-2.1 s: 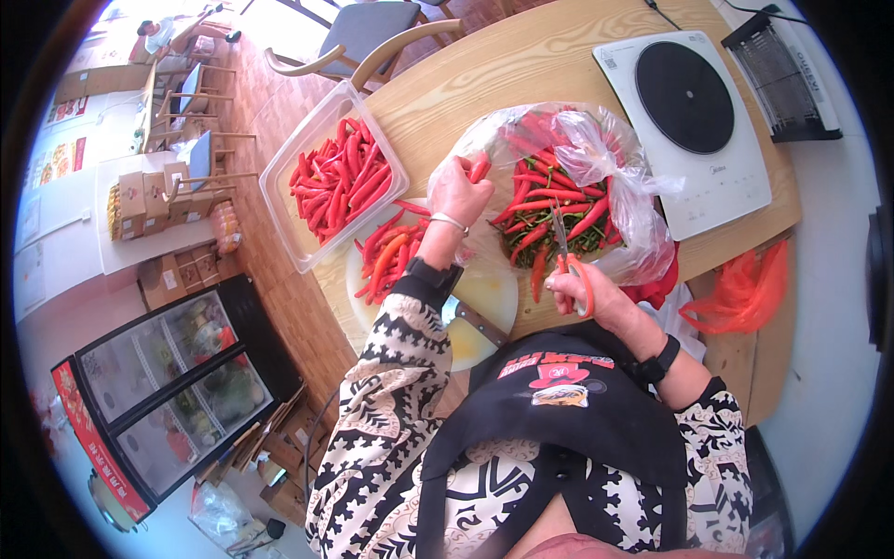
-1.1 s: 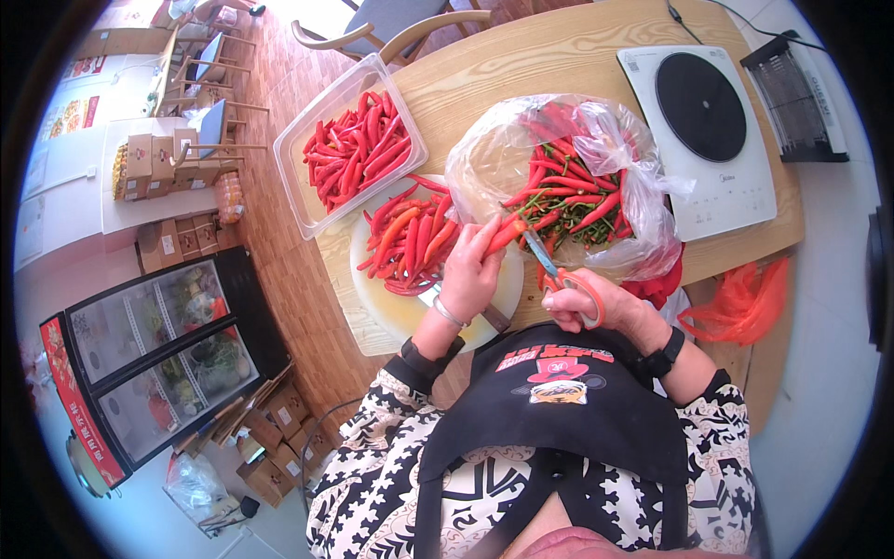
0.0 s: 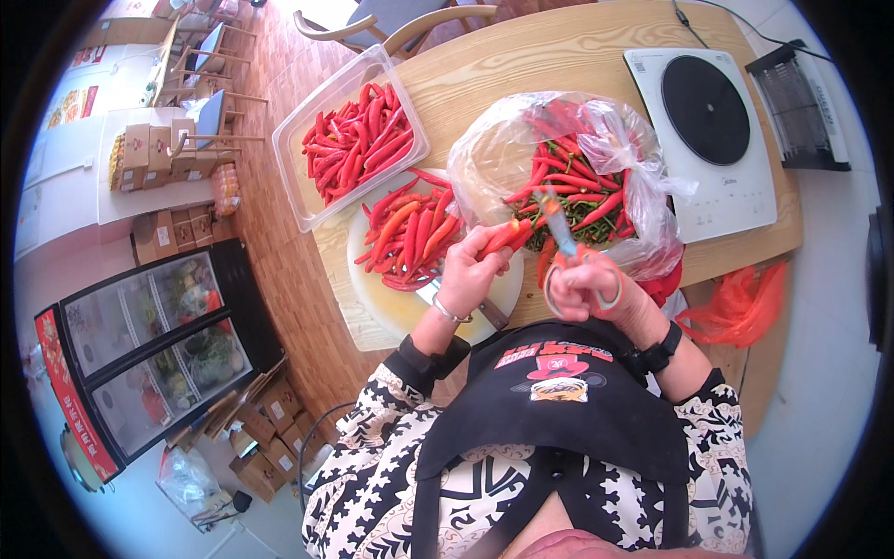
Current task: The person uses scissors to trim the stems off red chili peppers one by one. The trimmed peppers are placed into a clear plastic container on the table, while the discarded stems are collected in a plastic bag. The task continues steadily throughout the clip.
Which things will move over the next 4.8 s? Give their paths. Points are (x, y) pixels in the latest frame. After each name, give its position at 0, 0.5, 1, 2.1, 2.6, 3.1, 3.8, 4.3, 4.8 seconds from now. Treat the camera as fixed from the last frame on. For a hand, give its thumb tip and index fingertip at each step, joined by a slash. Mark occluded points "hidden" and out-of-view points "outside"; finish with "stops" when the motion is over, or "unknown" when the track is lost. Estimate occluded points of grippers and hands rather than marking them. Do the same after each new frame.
orange-handled scissors: (567, 249) (558, 258) (573, 250) (566, 258) (572, 254) (621, 251) (594, 247) (570, 253) (582, 252)
bunch of red chili peppers: (504, 238) (500, 233) (497, 236) (492, 248) (399, 230) hidden hidden hidden hidden
bunch of red chili peppers: hidden hidden hidden hidden hidden hidden (542, 181) (534, 206) (546, 213)
left hand: (509, 252)/(511, 227) (504, 245)/(501, 232) (504, 245)/(499, 236) (498, 249)/(495, 236) (411, 229)/(399, 211) (555, 190)/(563, 169) (546, 190)/(539, 184) (527, 213)/(530, 202) (547, 218)/(548, 208)
right hand: (567, 271)/(566, 291) (553, 286)/(563, 287) (561, 280)/(560, 278) (569, 288)/(567, 305) (570, 274)/(574, 285) (608, 263)/(604, 271) (579, 269)/(582, 285) (553, 276)/(559, 275) (579, 283)/(579, 300)

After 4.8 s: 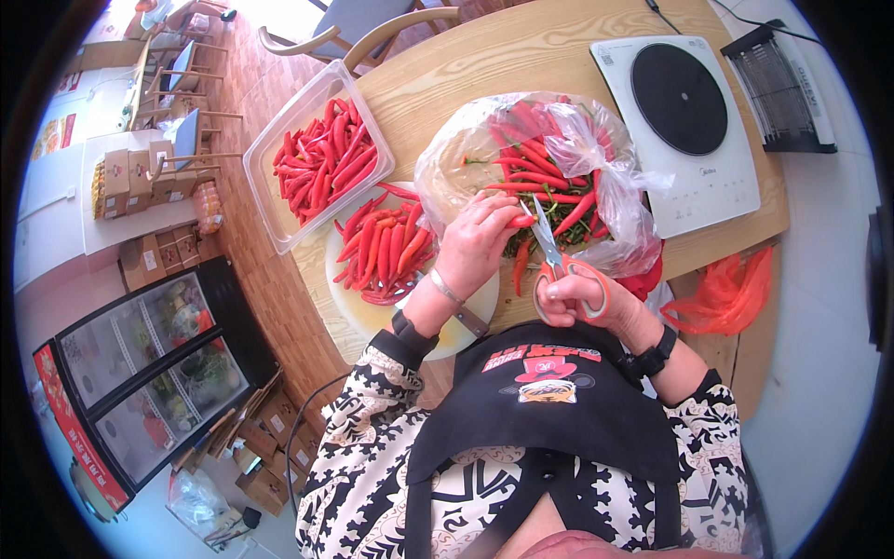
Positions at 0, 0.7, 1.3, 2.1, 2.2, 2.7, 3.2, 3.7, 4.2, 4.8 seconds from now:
orange-handled scissors: (555, 260) (568, 265) (553, 254) (561, 258) (555, 255) (560, 255) (575, 242) (616, 217) (572, 254) (557, 250)
bunch of red chili peppers: (517, 221) (506, 194) (501, 218) (506, 190) (505, 203) (501, 219) (302, 176) hidden hidden hidden
bunch of red chili peppers: hidden hidden hidden hidden hidden hidden hidden hidden (502, 182) (510, 210)
left hand: (517, 226)/(519, 216) (497, 201)/(495, 189) (502, 229)/(500, 216) (515, 202)/(505, 191) (515, 213)/(507, 203) (505, 228)/(508, 228) (322, 172)/(303, 160) (536, 172)/(544, 159) (489, 195)/(486, 179) (499, 230)/(500, 208)
right hand: (552, 292)/(554, 308) (558, 290)/(556, 298) (538, 275)/(546, 278) (546, 284)/(552, 289) (540, 279)/(546, 282) (562, 285)/(567, 298) (569, 263)/(565, 274) (599, 228)/(588, 240) (557, 278)/(562, 291) (546, 274)/(558, 282)

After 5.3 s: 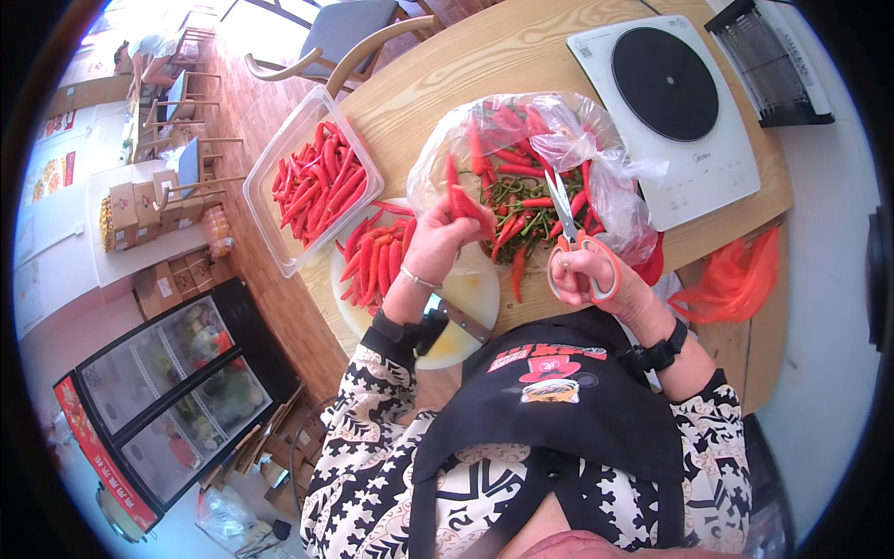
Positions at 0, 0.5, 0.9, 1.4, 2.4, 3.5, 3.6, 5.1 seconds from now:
orange-handled scissors: (570, 233) (527, 279) (547, 259) (539, 255) (576, 256) (541, 265) stops
bunch of red chili peppers: hidden hidden hidden hidden (536, 203) (477, 232) stops
left hand: (474, 223)/(479, 209) (459, 181)/(475, 178) (456, 195)/(470, 192) (467, 206)/(480, 195) (522, 209)/(519, 196) (500, 231)/(496, 221) (497, 230)/(495, 221) (469, 218)/(484, 211)
right hand: (562, 266)/(569, 287) (521, 308)/(532, 313) (532, 285)/(537, 290) (518, 276)/(527, 283) (563, 279)/(563, 291) (524, 289)/(531, 293) stops

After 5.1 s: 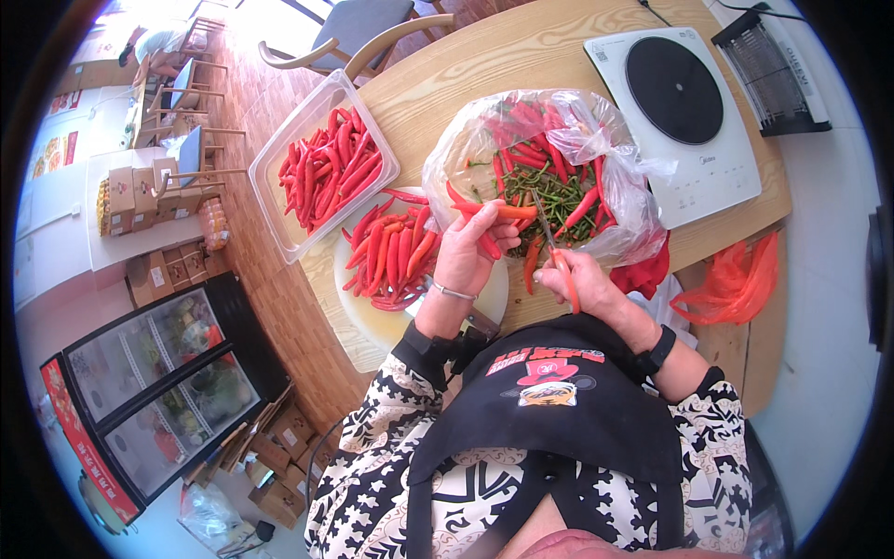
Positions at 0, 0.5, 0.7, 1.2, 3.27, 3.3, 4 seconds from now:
orange-handled scissors: (555, 252) (557, 238) (551, 220) (562, 124) (555, 241) (554, 240) (548, 255)
bunch of red chili peppers: (492, 217) (336, 196) (300, 203) hidden hidden hidden hidden
bunch of red chili peppers: hidden hidden hidden (503, 135) (515, 188) (514, 189) (488, 207)
left hand: (485, 206)/(499, 201) (347, 193)/(351, 184) (307, 199)/(288, 192) (511, 143)/(499, 146) (529, 193)/(531, 180) (527, 192)/(528, 180) (487, 198)/(489, 189)
right hand: (537, 275)/(544, 281) (547, 259)/(548, 272) (540, 235)/(544, 250) (545, 142)/(545, 156) (536, 263)/(547, 276) (536, 263)/(547, 277) (534, 282)/(544, 288)

